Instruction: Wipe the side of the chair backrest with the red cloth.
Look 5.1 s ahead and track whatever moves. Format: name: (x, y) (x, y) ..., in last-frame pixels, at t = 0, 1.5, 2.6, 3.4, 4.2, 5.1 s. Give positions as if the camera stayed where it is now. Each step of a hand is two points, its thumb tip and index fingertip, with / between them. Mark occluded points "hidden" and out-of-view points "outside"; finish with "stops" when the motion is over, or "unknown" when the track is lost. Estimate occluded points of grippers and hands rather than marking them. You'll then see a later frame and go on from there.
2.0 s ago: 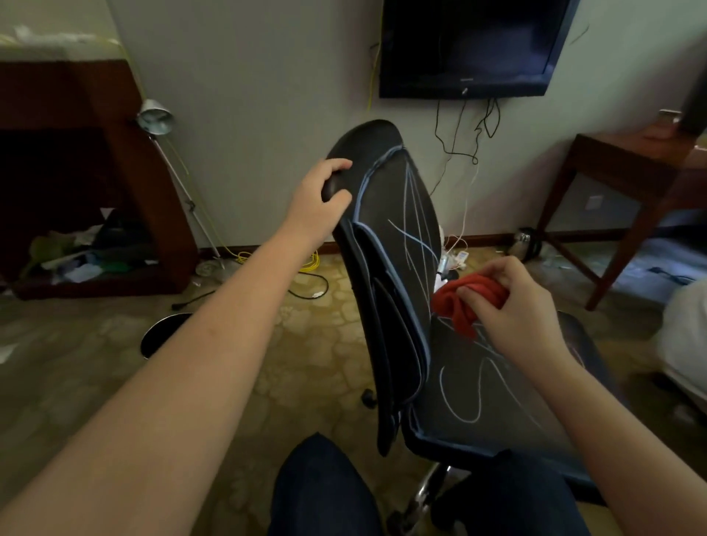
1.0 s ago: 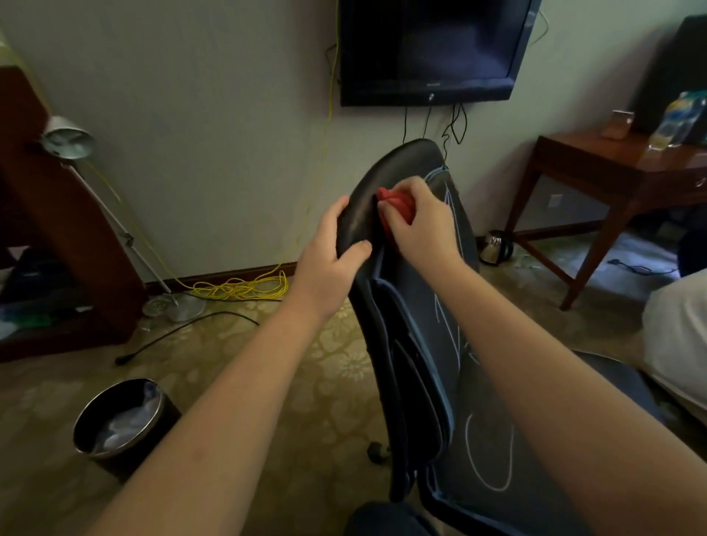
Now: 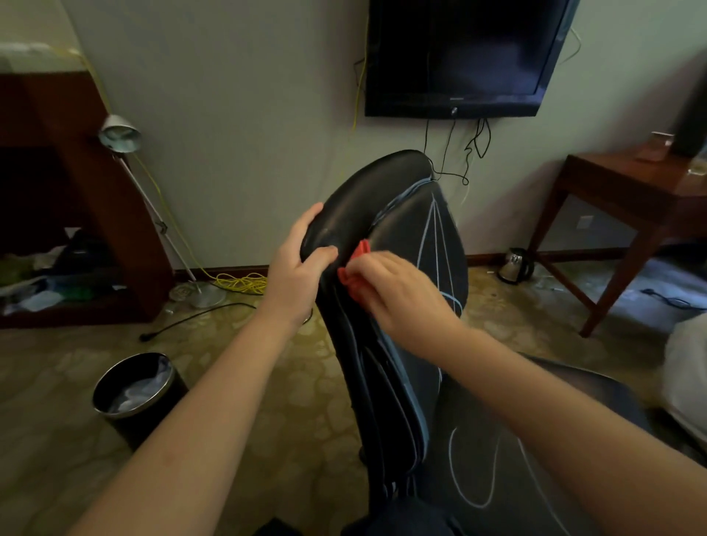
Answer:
red cloth: (356, 271) (377, 234) (406, 230) (410, 219) (349, 193) (363, 296)
left hand: (332, 247)/(321, 206) (338, 253)/(323, 209) (340, 251)/(327, 208) (339, 259)/(328, 212) (341, 234)/(330, 209) (313, 190)/(347, 204)
right hand: (357, 284)/(351, 276) (381, 240)/(369, 232) (401, 221)/(396, 203) (403, 198)/(397, 192) (351, 219)/(337, 205) (370, 321)/(351, 313)

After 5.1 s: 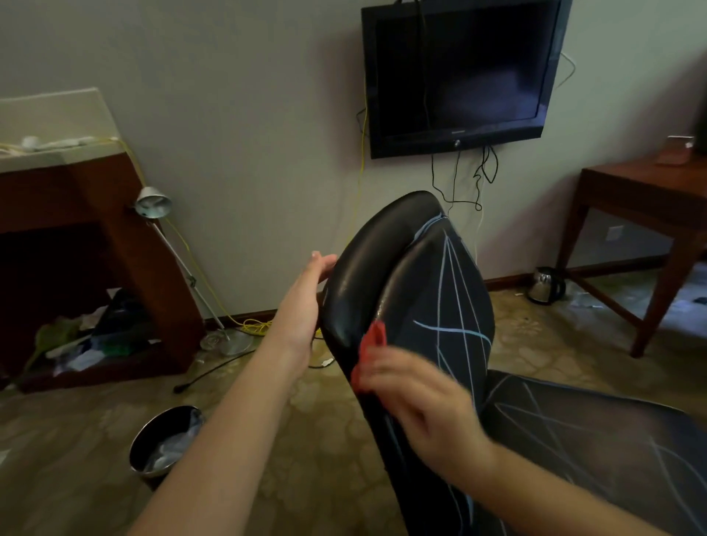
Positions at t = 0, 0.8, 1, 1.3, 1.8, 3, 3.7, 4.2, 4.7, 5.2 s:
red cloth: (370, 354) (388, 303) (397, 338) (385, 339) (368, 354) (393, 371) (382, 368) (414, 388) (415, 416) (391, 385)
left hand: (316, 252)/(350, 261) (316, 249)/(344, 260) (354, 271)/(342, 254) (352, 283)/(338, 255) (349, 285)/(335, 259) (352, 287)/(336, 263) stops
right hand: (379, 380)/(360, 373) (385, 313)/(372, 299) (396, 354)/(384, 339) (372, 342)/(364, 333) (371, 352)/(361, 349) (384, 378)/(378, 354) (382, 393)/(370, 354) (416, 383)/(393, 354) (416, 420)/(394, 391) (401, 404)/(380, 368)

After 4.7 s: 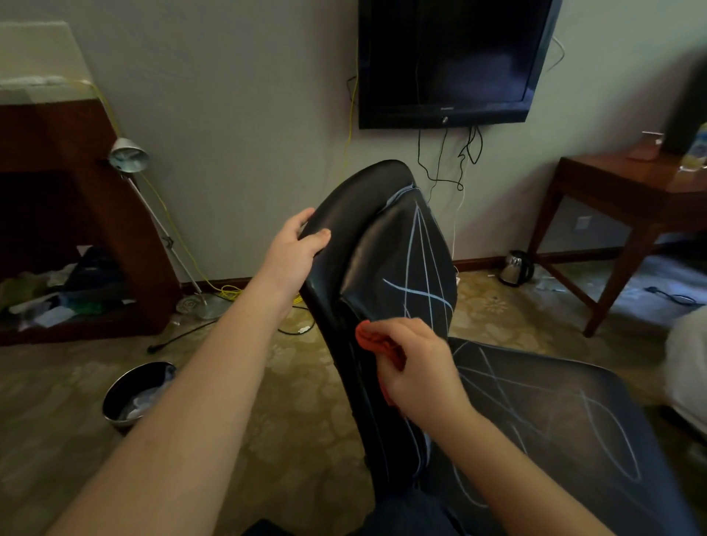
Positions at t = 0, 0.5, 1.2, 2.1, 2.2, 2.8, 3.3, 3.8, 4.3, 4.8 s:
red cloth: (379, 348) (360, 319) (377, 340) (351, 303) (357, 308) (361, 340) (354, 331) (401, 351) (375, 358) (383, 361)
left hand: (326, 232)/(314, 211) (325, 234)/(314, 212) (327, 231)/(315, 209) (329, 238)/(315, 214) (328, 236)/(315, 213) (325, 235)/(312, 213) (327, 236)/(313, 213) (330, 233)/(314, 210) (338, 280)/(342, 280) (334, 281)/(336, 278)
right hand: (380, 352)/(362, 325) (368, 336)/(351, 304) (382, 350)/(365, 324) (358, 314)/(339, 288) (361, 323)/(346, 297) (351, 325)/(348, 298) (346, 303)/(339, 285) (397, 324)/(388, 306) (381, 374)/(370, 349) (387, 369)/(379, 343)

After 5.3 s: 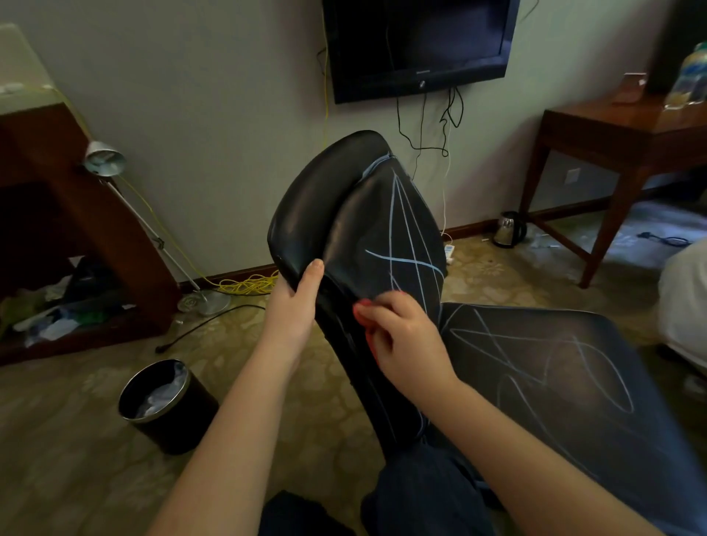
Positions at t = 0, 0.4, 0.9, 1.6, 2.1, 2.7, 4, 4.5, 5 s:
red cloth: (366, 320) (357, 304) (359, 290) (349, 290) (365, 292) (383, 305) (384, 311) (398, 367) (387, 365)
left hand: (317, 258)/(320, 259) (321, 257)/(323, 256) (302, 220)/(309, 254) (300, 232)/(309, 268) (303, 235)/(313, 273) (314, 258)/(316, 293) (337, 269)/(333, 321) (335, 292)/(330, 328) (332, 292)/(332, 322)
right hand: (374, 329)/(359, 308) (361, 279)/(341, 259) (360, 265)/(340, 248) (353, 266)/(335, 249) (366, 268)/(346, 250) (386, 277)/(363, 259) (390, 293)/(369, 275) (403, 353)/(383, 338) (391, 348)/(379, 321)

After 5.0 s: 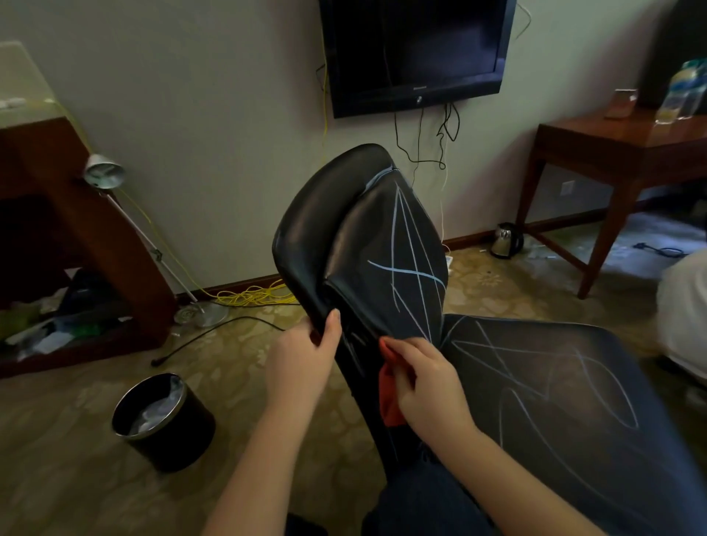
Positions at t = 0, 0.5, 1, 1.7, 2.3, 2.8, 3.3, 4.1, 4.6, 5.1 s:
red cloth: (390, 381) (357, 336) (358, 326) (352, 323) (361, 321) (362, 323) (404, 343) (382, 309) (425, 370) (420, 395)
right hand: (394, 364)/(382, 336) (359, 321)/(347, 302) (359, 304)/(346, 291) (352, 308)/(335, 289) (358, 314)/(343, 304) (367, 291)/(346, 282) (409, 327)/(388, 306) (388, 285)/(368, 276) (429, 361)/(405, 352) (425, 376)/(405, 363)

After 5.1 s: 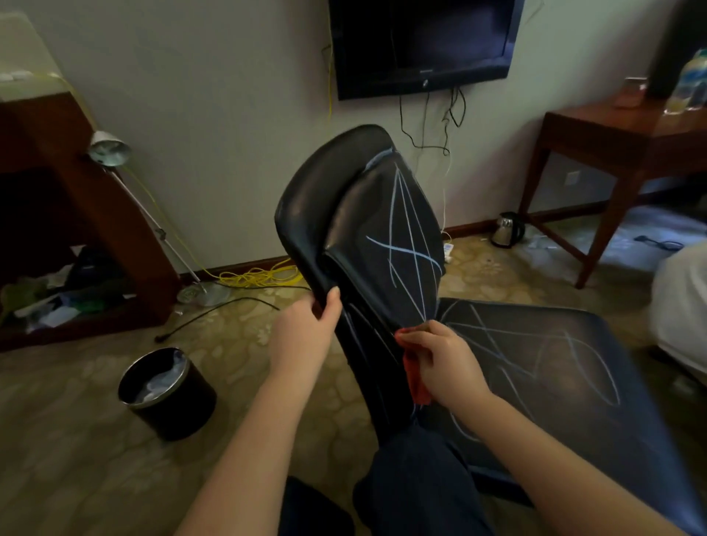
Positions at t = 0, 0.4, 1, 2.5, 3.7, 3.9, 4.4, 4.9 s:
red cloth: (412, 365) (370, 326) (383, 337) (365, 300) (368, 318) (383, 347) (371, 325) (375, 329)
left hand: (335, 283)/(331, 308) (336, 284)/(330, 302) (328, 265)/(324, 282) (339, 298)/(333, 305) (337, 301)/(337, 308) (339, 305)/(340, 314) stops
right hand: (417, 347)/(398, 335) (376, 301)/(359, 283) (391, 320)/(376, 303) (371, 306)/(361, 286) (366, 291)/(366, 282) (383, 319)/(379, 310) (370, 299)/(367, 292) (372, 302)/(370, 297)

